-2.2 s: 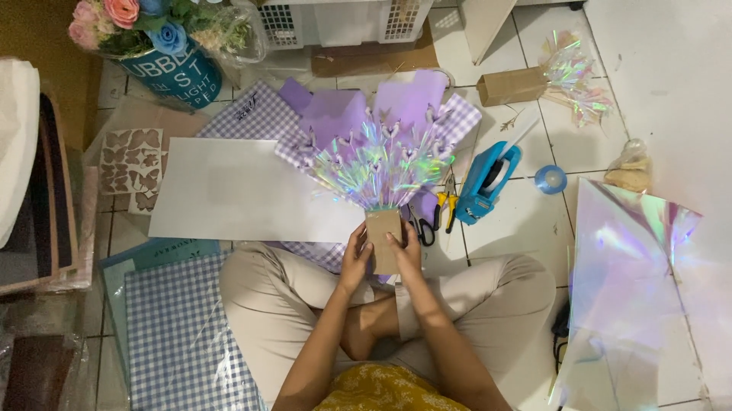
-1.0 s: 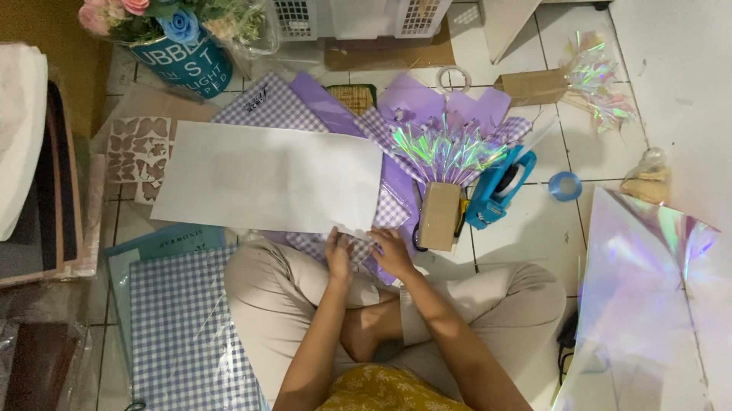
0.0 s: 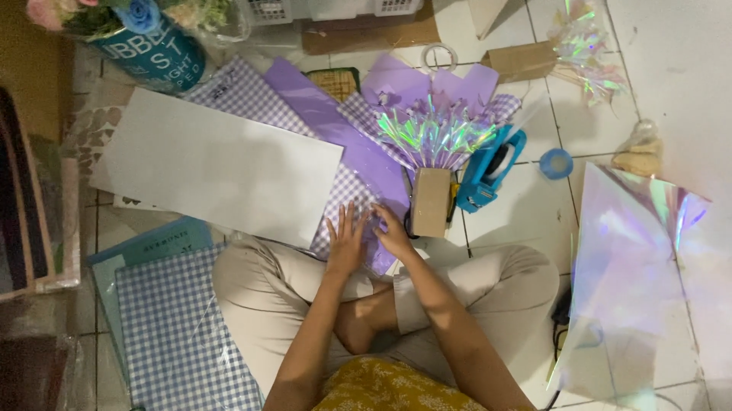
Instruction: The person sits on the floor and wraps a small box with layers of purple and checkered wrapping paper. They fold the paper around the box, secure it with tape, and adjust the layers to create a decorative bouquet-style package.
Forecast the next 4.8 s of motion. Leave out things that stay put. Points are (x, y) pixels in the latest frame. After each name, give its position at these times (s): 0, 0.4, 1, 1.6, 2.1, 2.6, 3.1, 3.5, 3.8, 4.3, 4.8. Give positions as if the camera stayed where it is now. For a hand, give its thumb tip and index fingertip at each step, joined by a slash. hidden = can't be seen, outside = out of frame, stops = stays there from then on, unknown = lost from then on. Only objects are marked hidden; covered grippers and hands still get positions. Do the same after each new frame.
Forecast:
purple checkered paper pack: (256, 107) (254, 105) (254, 103) (248, 101) (245, 94) stops
small translucent purple sheet: hidden hidden hidden (356, 187) (356, 187) (357, 181) (358, 177) (387, 173) (412, 165) (356, 190) (381, 190)
plastic pack of purple wrapping paper: (356, 155) (358, 158) (361, 153) (356, 151) (356, 142) (346, 130) stops
left hand: (363, 244)/(368, 212) (351, 234)/(369, 213) (340, 227)/(357, 212) (332, 225)/(346, 213) (325, 229)/(340, 218) (326, 229)/(339, 220) (317, 227)/(330, 218) (321, 228)/(335, 219) (344, 234)/(355, 220) (335, 216)/(320, 205) (339, 212)/(333, 182)
right hand: (372, 229)/(370, 202) (377, 233)/(381, 211) (362, 264)/(371, 225) (390, 234)/(382, 227) (403, 215)/(397, 207) (362, 200)/(358, 193) (360, 205)/(360, 206) (431, 190)/(428, 187) (455, 180)/(451, 177) (349, 242)/(345, 241) (361, 248)/(367, 218)

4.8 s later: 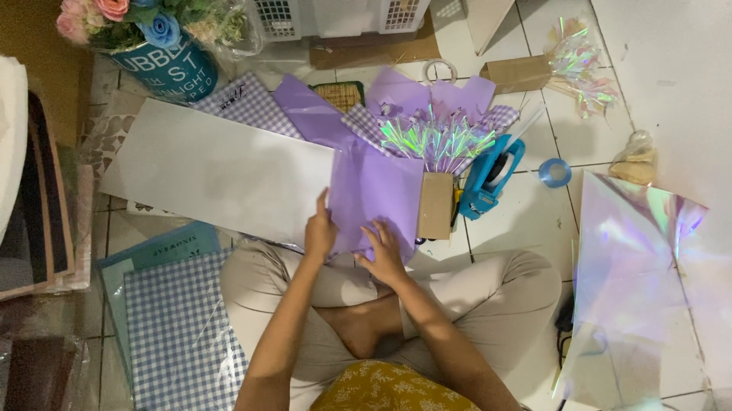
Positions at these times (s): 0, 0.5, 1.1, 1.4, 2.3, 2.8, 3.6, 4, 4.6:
purple checkered paper pack: (253, 112) (253, 112) (253, 112) (253, 112) (253, 112) (255, 96) (251, 95) (256, 97) (240, 109)
small translucent purple sheet: (373, 199) (346, 202) (287, 171) (292, 173) (288, 171) stops
plastic pack of purple wrapping paper: (335, 132) (335, 132) (335, 132) (335, 132) (335, 132) (335, 132) (367, 150) (377, 148) (371, 155)
left hand: (334, 221)/(327, 191) (318, 211)/(301, 202) (291, 209)/(246, 196) (304, 220)/(264, 191) (328, 236)/(311, 207) (346, 242)/(361, 214) (326, 229)/(343, 216) (349, 244)/(356, 214) (385, 245)/(381, 229)
right hand: (355, 256)/(361, 227) (354, 263)/(350, 239) (375, 241)/(383, 219) (376, 242)/(386, 219) (373, 250)/(387, 227) (371, 266)/(377, 229) (390, 245)/(385, 235) (386, 236)/(387, 232) (417, 215)/(445, 183)

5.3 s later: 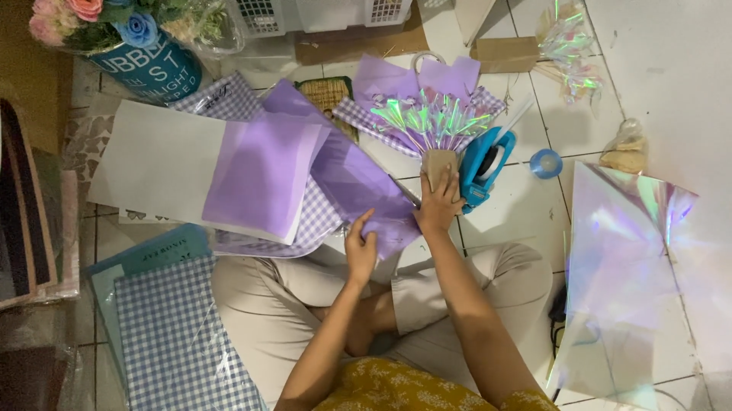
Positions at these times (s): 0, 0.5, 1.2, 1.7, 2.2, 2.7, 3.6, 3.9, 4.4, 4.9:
purple bouquet with iridescent foil and cardboard box base: (430, 123) (409, 131) stops
plastic pack of purple wrapping paper: (342, 169) (344, 185) (345, 181) (377, 144) (300, 164) (282, 164) (279, 160) stops
left hand: (373, 238)/(373, 211) (362, 256)/(373, 237) (396, 278)/(393, 261) (406, 269)/(409, 247) (332, 255)/(328, 236) (335, 266)/(310, 240) (329, 250)/(332, 253) (341, 254)/(354, 238) (341, 255)/(348, 226) (338, 255)/(344, 221)
right hand: (416, 211)/(423, 174) (387, 214)/(384, 205) (394, 211)/(390, 208) (446, 190)/(441, 193) (355, 190)/(358, 177) (372, 198)/(352, 173) (361, 237)/(355, 208) (360, 221)/(378, 199) (364, 228)/(354, 217) (371, 216)/(365, 216)

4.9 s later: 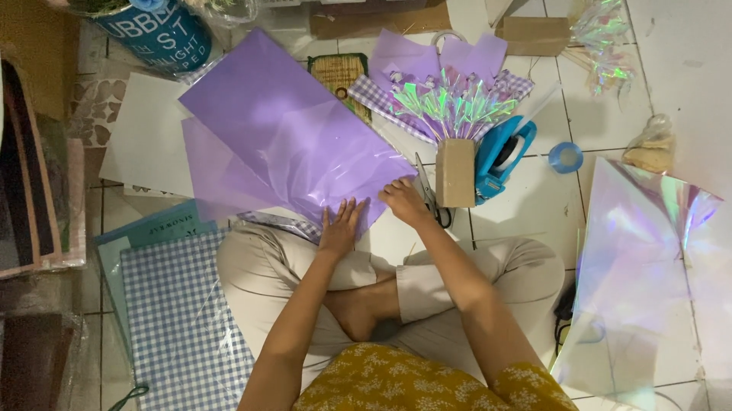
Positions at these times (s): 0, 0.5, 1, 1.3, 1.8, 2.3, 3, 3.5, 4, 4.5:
plastic pack of purple wrapping paper: (296, 135) (295, 133) (295, 131) (297, 131) (299, 138) (300, 137) (300, 138) (297, 151) (291, 142) (287, 145)
long purple wrapping sheet: hidden hidden hidden hidden hidden hidden hidden (312, 167) (317, 170) (356, 214)
left hand: (355, 237)/(363, 203) (354, 228)/(369, 212) (369, 234)/(362, 200) (360, 219)/(365, 214) (361, 222)/(367, 218) (371, 218)/(367, 204) (363, 215)/(359, 216) (375, 251)/(384, 250) (350, 239)/(379, 226) (328, 243)/(359, 235)
right hand: (389, 199)/(383, 198) (395, 214)/(388, 202) (389, 211)/(393, 193) (381, 207)/(382, 200) (382, 209)/(381, 205) (379, 206)/(378, 206) (379, 199)/(379, 201) (377, 194)/(373, 196) (381, 211)/(383, 229) (422, 259)/(418, 271)

